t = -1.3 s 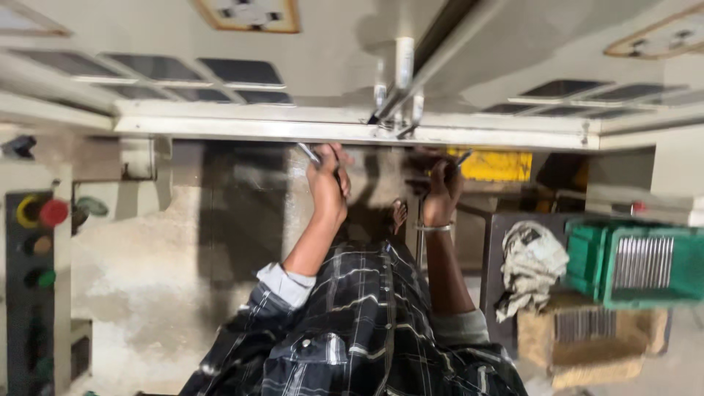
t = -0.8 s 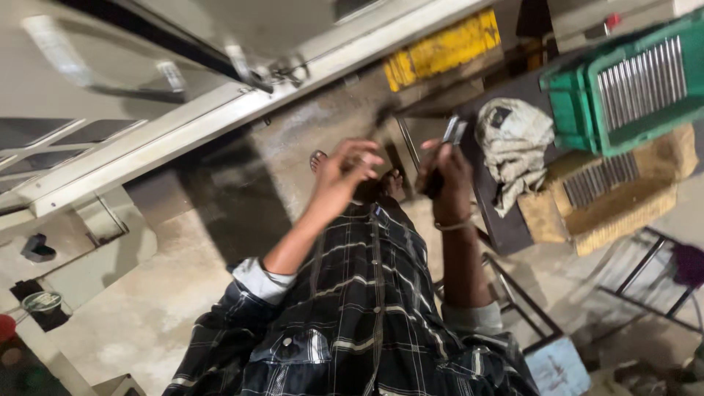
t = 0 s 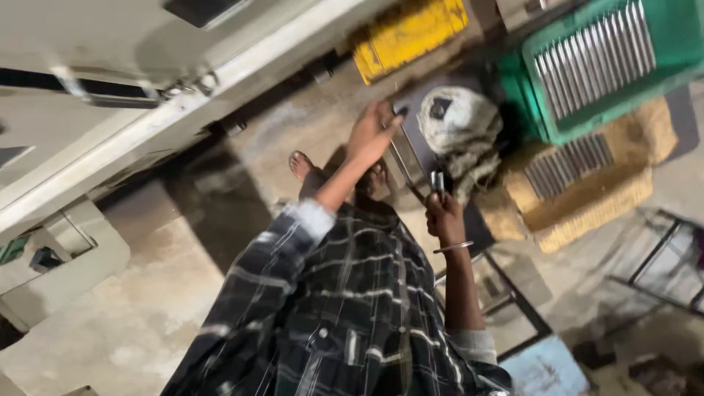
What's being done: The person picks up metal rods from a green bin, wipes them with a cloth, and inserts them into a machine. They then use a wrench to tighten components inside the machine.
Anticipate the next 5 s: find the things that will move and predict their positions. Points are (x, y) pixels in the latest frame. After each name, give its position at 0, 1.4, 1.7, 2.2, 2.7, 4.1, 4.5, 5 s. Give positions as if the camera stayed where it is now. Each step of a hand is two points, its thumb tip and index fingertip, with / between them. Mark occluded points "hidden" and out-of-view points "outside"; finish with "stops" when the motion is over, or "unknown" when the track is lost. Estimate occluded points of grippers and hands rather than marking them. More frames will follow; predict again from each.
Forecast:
shiny steel rod: (394, 117) (395, 113) (389, 127) (408, 177) (403, 176) (399, 184) (394, 186) (387, 188)
shiny steel rods with threaded ends: (439, 187) (472, 122) (460, 152) (431, 188) (423, 185) (409, 197) (411, 242) (408, 198)
left hand: (396, 122)/(383, 111) (404, 110)/(381, 105) (389, 118)/(390, 122) (426, 158)/(429, 154) (411, 161)/(418, 152) (417, 164)/(421, 154) (384, 148)/(388, 151) (411, 167)/(413, 168)
right hand: (433, 195)/(431, 203) (467, 124)/(457, 133) (451, 151)/(440, 168) (418, 187)/(416, 202) (408, 185)/(408, 187) (381, 194)/(411, 198) (391, 215)/(406, 229) (393, 196)/(387, 195)

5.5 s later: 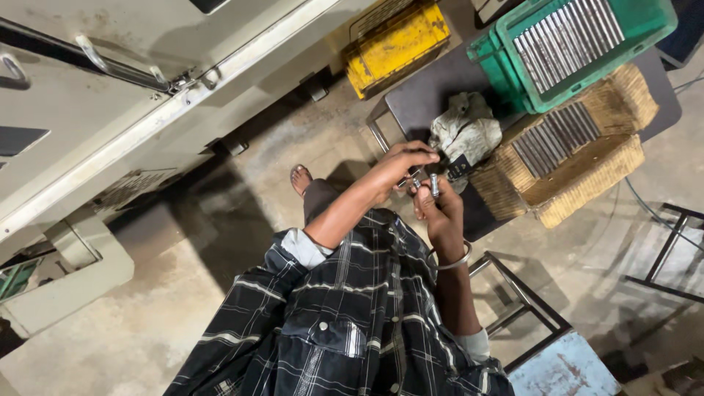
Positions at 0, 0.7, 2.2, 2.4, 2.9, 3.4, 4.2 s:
shiny steel rod: (409, 178) (413, 177) (398, 163) (399, 171) (403, 173) (406, 177) (395, 172)
shiny steel rods with threaded ends: (435, 187) (430, 183) (437, 188) (429, 184) (424, 180) (429, 179) (417, 175)
left hand: (432, 157)/(436, 157) (421, 162)/(428, 156) (422, 142)/(422, 137) (425, 151)/(425, 146) (431, 155)/(432, 150) (429, 159)/(433, 150) (416, 157)/(421, 148)
right hand: (421, 189)/(418, 189) (416, 182)/(414, 188) (422, 189)/(422, 187) (413, 182)/(415, 185) (409, 181)/(412, 179) (413, 177)/(415, 179) (404, 178)/(409, 178)

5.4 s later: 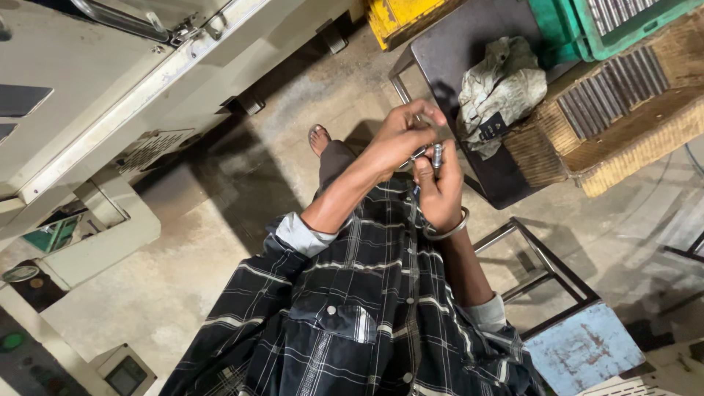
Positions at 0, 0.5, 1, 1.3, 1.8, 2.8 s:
shiny steel rod: (415, 155) (413, 154) (420, 152) (410, 154) (429, 165) (440, 149)
shiny steel rods with threaded ends: (437, 157) (438, 161) (436, 156) (431, 165) (451, 183) (460, 152)
left hand: (432, 132)/(436, 121) (434, 134)/(439, 126) (432, 139)/(437, 128) (423, 128)/(423, 112) (437, 136)/(435, 127) (459, 130)/(465, 127)
right hand: (421, 159)/(425, 160) (420, 162)/(421, 167) (418, 155)/(421, 157) (415, 158)/(423, 163) (437, 177)/(441, 179) (447, 152)/(448, 151)

